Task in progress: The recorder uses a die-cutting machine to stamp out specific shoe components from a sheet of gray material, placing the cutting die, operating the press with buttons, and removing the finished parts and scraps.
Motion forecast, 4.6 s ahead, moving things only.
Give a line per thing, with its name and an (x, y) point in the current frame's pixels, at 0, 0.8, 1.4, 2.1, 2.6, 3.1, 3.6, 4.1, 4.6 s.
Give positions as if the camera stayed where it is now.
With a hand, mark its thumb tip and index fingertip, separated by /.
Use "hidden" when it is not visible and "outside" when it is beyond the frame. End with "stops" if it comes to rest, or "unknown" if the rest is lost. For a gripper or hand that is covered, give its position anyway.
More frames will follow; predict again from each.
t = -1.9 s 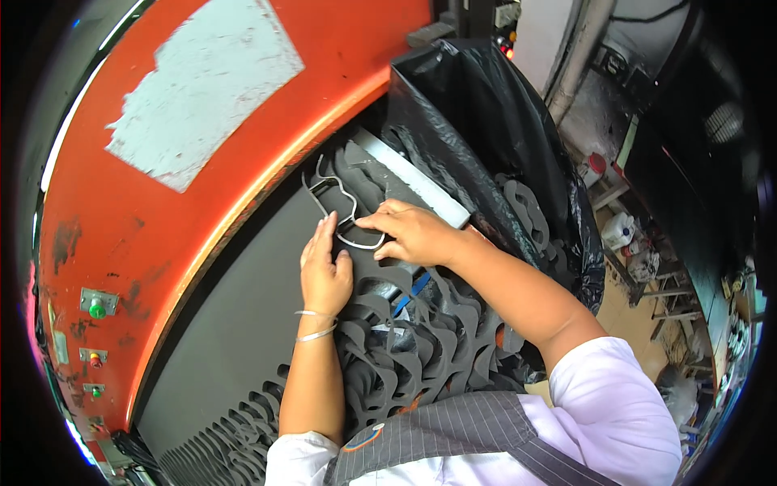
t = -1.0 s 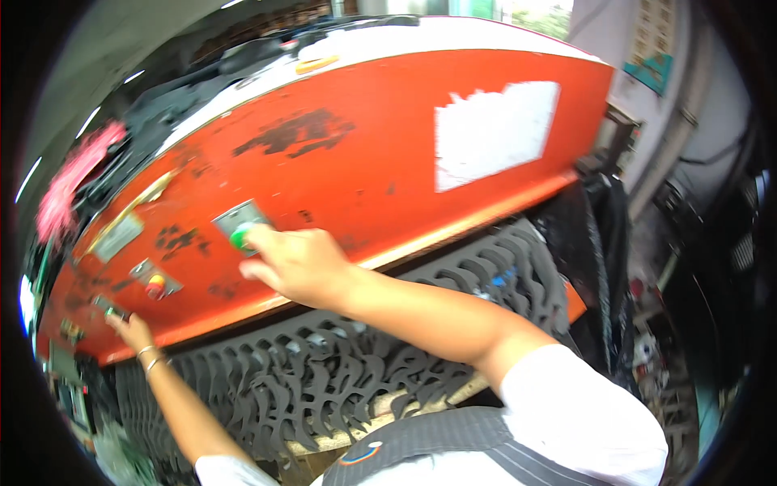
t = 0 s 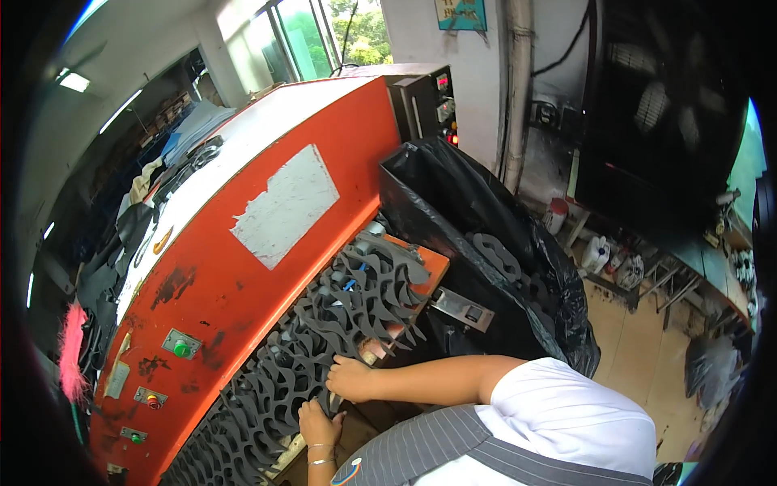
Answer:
metal cutting die: hidden hidden (364, 271) (506, 300) (574, 271) (372, 300) (374, 290) (334, 298) (334, 298)
gray foam sheet with cutouts: (291, 352) (285, 381) (308, 425) stops
sliding press table with cream cutting board: (303, 437) (316, 438) (387, 462) stops
curved gray foam cutout: hidden hidden (364, 268) (481, 299) (470, 239) hidden hidden hidden hidden
left hand: (345, 417)/(319, 401) (362, 415)/(337, 408) (378, 441)/(360, 452) (506, 319)/(492, 289) (474, 218)/(462, 227) (355, 327)/(326, 310) (363, 334)/(341, 306) (342, 309)/(322, 293) (160, 444)/(147, 453)
right hand: (352, 400)/(333, 385) (368, 400)/(361, 388) (367, 289)/(377, 273) (499, 352)/(486, 329) (573, 309)/(573, 291) (388, 329)/(373, 307) (399, 333)/(385, 311) (388, 314)/(371, 283) (242, 378)/(219, 352)

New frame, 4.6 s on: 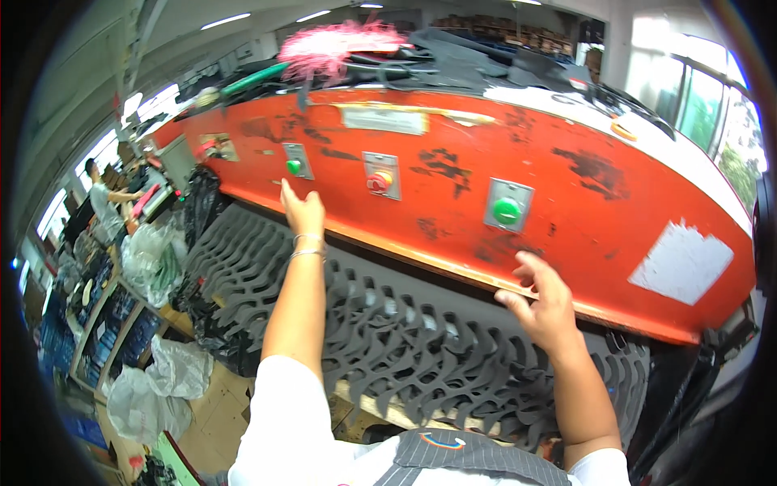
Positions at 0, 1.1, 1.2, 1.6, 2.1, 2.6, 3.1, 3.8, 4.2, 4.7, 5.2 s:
metal cutting die: (640, 366) (640, 366) (640, 366) (640, 366) (640, 366) (620, 365) (639, 481) (635, 468) (590, 368) (588, 364) (602, 335)
gray foam sheet with cutouts: (382, 330) (382, 330) (382, 330) (442, 290) (447, 321) (443, 362) stops
sliding press table with cream cutting board: (370, 407) (370, 407) (370, 407) (398, 336) (429, 406) (423, 450) stops
curved gray foam cutout: hidden hidden hidden hidden (622, 343) (595, 358) (625, 459) (650, 446) (650, 446) (650, 446) hidden
left hand: (308, 193)/(283, 178) (483, 429)/(492, 409) (478, 425)/(482, 407) (461, 401)/(465, 380) (435, 439)/(440, 416) (541, 425)/(543, 415) (619, 485)/(640, 460) (635, 376)/(636, 350) (547, 372)/(562, 340) unknown
right hand: (502, 296)/(523, 257) (509, 435)/(518, 411) (500, 433)/(515, 406) (487, 406)/(499, 390) (525, 410)/(530, 402) (614, 359)/(611, 361) outside/(604, 484) outside/(618, 469) (553, 399)/(580, 373) (561, 408)/(580, 385) (592, 360)/(613, 336)

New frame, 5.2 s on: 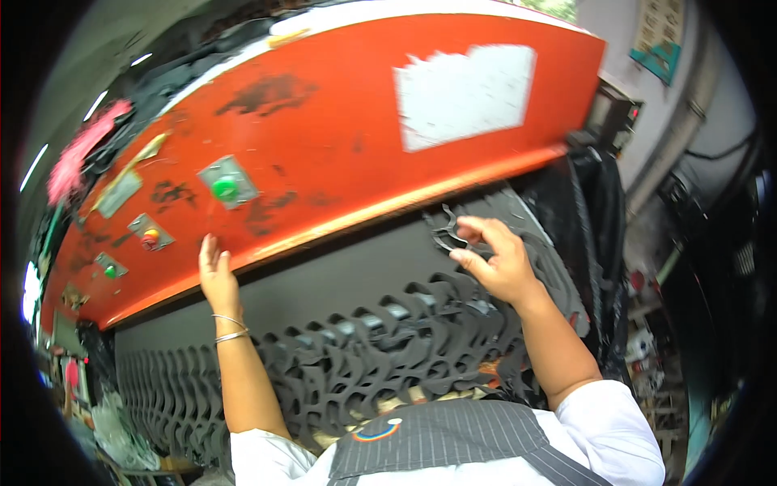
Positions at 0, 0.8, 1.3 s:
left hand: (223, 252)/(208, 234) (188, 314)/(193, 316) (387, 369)/(374, 341)
right hand: (455, 259)/(462, 221) (301, 316)/(310, 302) (421, 356)/(416, 325)

